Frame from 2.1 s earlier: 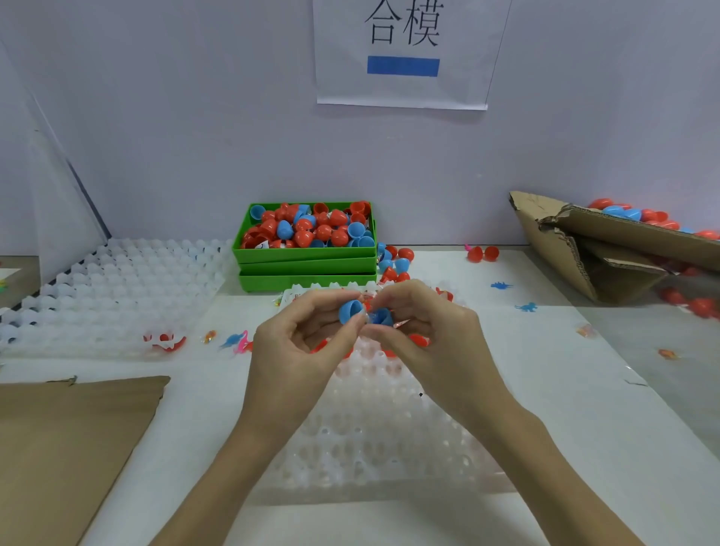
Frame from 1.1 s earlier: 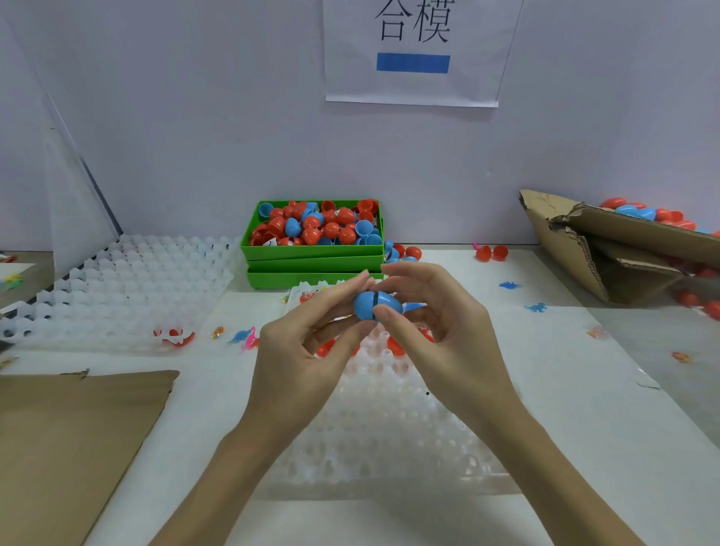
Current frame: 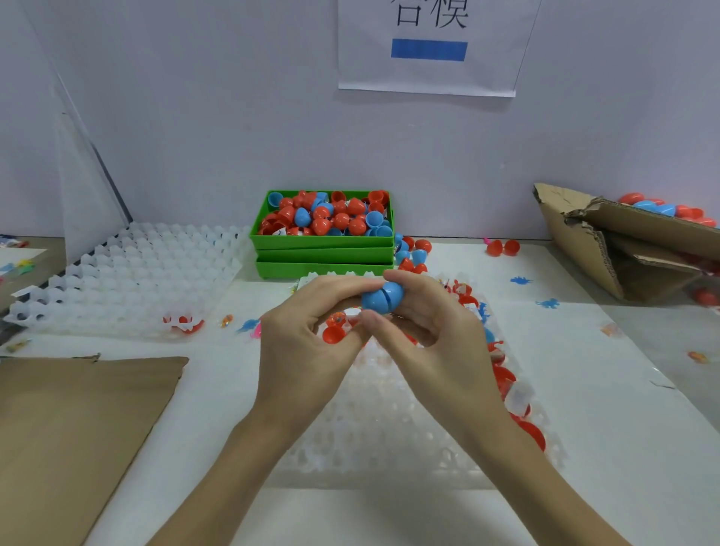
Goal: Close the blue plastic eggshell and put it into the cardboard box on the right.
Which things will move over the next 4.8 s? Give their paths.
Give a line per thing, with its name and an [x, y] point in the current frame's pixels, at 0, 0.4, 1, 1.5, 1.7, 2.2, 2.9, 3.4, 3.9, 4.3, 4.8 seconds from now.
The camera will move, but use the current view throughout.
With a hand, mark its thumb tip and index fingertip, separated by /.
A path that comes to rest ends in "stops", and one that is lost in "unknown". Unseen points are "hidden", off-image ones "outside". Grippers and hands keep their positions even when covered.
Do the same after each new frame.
blue plastic eggshell: [382, 297] [389, 309] [388, 299] [383, 314] [380, 311] [391, 296] [389, 308] [389, 308] [392, 310] [388, 305] [391, 299]
left hand: [377, 317]/[371, 278] [383, 325]/[381, 286] [392, 316]/[390, 264] [400, 325]/[395, 270] [398, 317]/[397, 286] [370, 292]/[393, 264] [371, 299]/[384, 302] [376, 302]/[404, 309] [377, 297]/[405, 310] [374, 291]/[402, 312] [370, 287]/[388, 289]
right hand: [368, 316]/[380, 276] [366, 316]/[375, 290] [386, 304]/[369, 275] [390, 309]/[347, 296] [391, 307]/[350, 285] [375, 313]/[379, 267] [377, 319]/[380, 292] [373, 326]/[385, 277] [380, 329]/[380, 294] [375, 325]/[385, 277] [373, 318]/[376, 283]

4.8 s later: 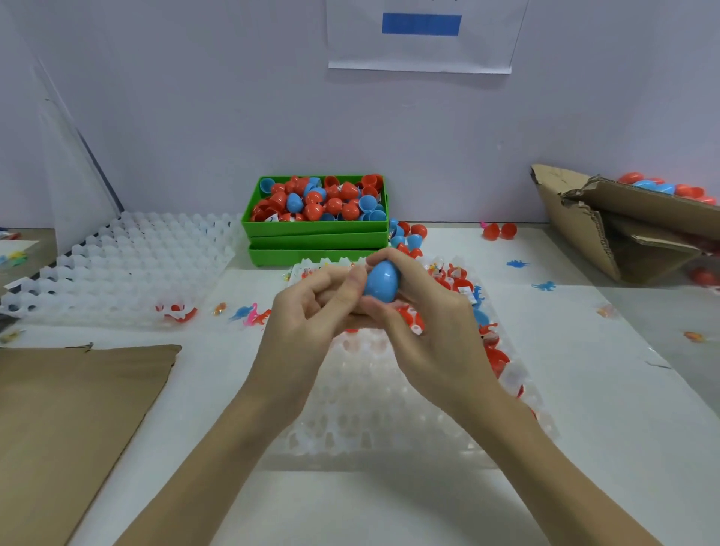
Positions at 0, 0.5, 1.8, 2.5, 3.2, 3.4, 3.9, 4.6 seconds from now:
blue plastic eggshell: [381, 281] [379, 293] [369, 304] [362, 296] [307, 202] [297, 185] stops
red plastic eggshell with paper slip: hidden hidden hidden hidden [354, 313] [354, 313] [351, 314] [390, 292]
left hand: [358, 268]/[378, 271] [402, 306]/[375, 268] [377, 301]/[382, 276] [379, 298]/[374, 267] [328, 174]/[283, 165] [323, 212]/[315, 198] [365, 325]/[356, 326] [389, 324]/[385, 313]
right hand: [363, 300]/[366, 266] [376, 283]/[327, 285] [364, 290]/[325, 301] [375, 270]/[327, 284] [482, 240]/[438, 247] [489, 239]/[449, 244] [474, 244]/[439, 256] [406, 282]/[390, 266]

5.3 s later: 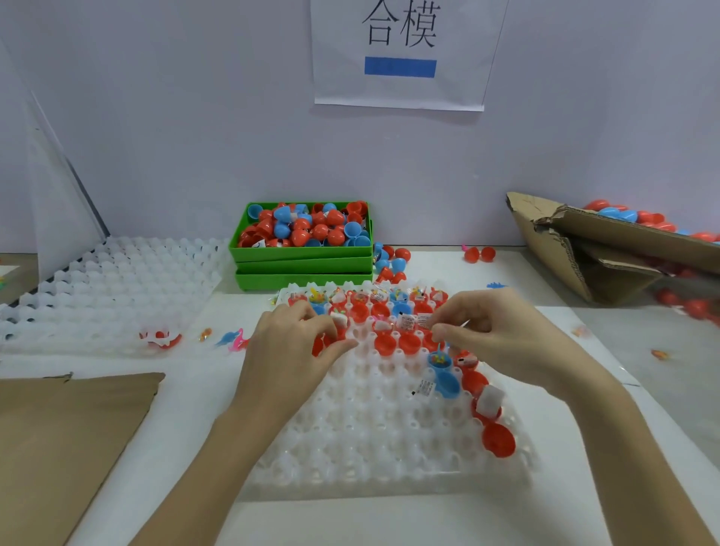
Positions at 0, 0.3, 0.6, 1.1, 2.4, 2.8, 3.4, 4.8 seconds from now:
blue plastic eggshell: [446, 376] [446, 376] [446, 376] [444, 378] [381, 345] [377, 335] [368, 323] [366, 323]
small white paper slip: [424, 387] [424, 387] [424, 387] hidden [360, 328] [354, 323] [345, 311] hidden
left hand: [354, 345]/[335, 342] [350, 335]/[337, 339] [359, 341]/[349, 345] [450, 395]/[435, 395] [371, 331]/[358, 337] [366, 327]/[363, 323] [356, 309]/[343, 319] [353, 312]/[356, 305]
right hand: [432, 327]/[427, 328] [440, 354]/[434, 355] [460, 341]/[453, 342] [446, 388]/[439, 385] [390, 363]/[375, 350] [388, 350]/[374, 336] [384, 335]/[378, 332] [384, 335]/[376, 333]

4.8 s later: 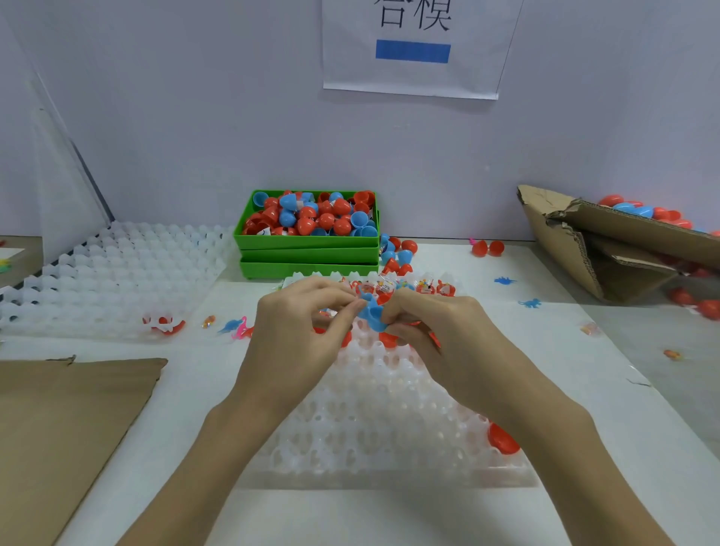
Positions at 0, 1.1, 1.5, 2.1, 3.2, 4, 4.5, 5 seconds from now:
blue plastic eggshell: [372, 313] [373, 298] [389, 287] [386, 279] [380, 283] [362, 283] [364, 276] [357, 279]
left hand: [358, 302]/[361, 295] [352, 284]/[356, 273] [371, 294]/[373, 275] [362, 298]/[365, 275] [367, 287]/[376, 271] [367, 291]/[356, 251] [376, 298]/[365, 241] [367, 298]/[358, 251]
right hand: [390, 327]/[382, 323] [389, 314]/[385, 264] [395, 287]/[381, 268] [396, 283]/[388, 265] [383, 288]/[384, 268] [373, 294]/[373, 265] [379, 292]/[367, 275] [370, 285]/[341, 278]

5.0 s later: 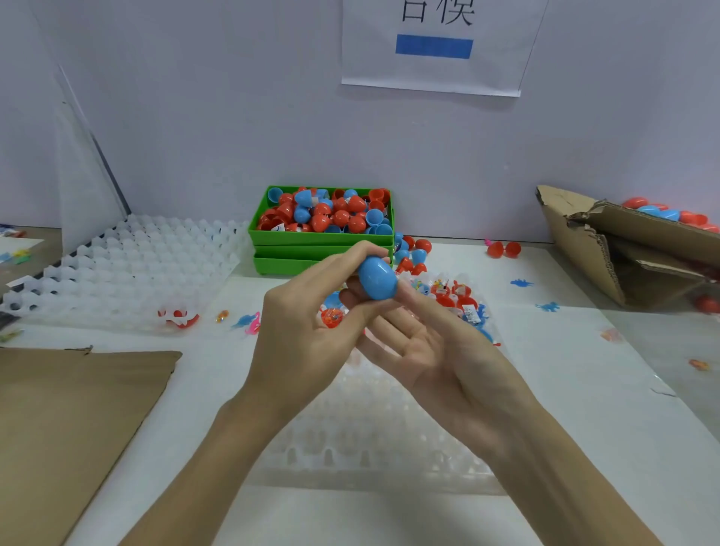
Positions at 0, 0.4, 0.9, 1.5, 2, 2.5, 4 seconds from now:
blue plastic eggshell: [377, 278] [389, 279] [391, 280] [399, 293] [402, 292] [387, 307] [458, 249]
left hand: [386, 298]/[377, 249] [401, 298]/[393, 252] [397, 294]/[394, 250] [380, 285]/[406, 277] [382, 284]/[406, 281] [373, 282]/[400, 290] [330, 262]/[370, 293]
right hand: [391, 284]/[360, 276] [407, 280]/[366, 272] [413, 284]/[367, 273] [382, 310]/[403, 248] [386, 303]/[395, 263] [368, 327]/[384, 271] [453, 246]/[449, 240]

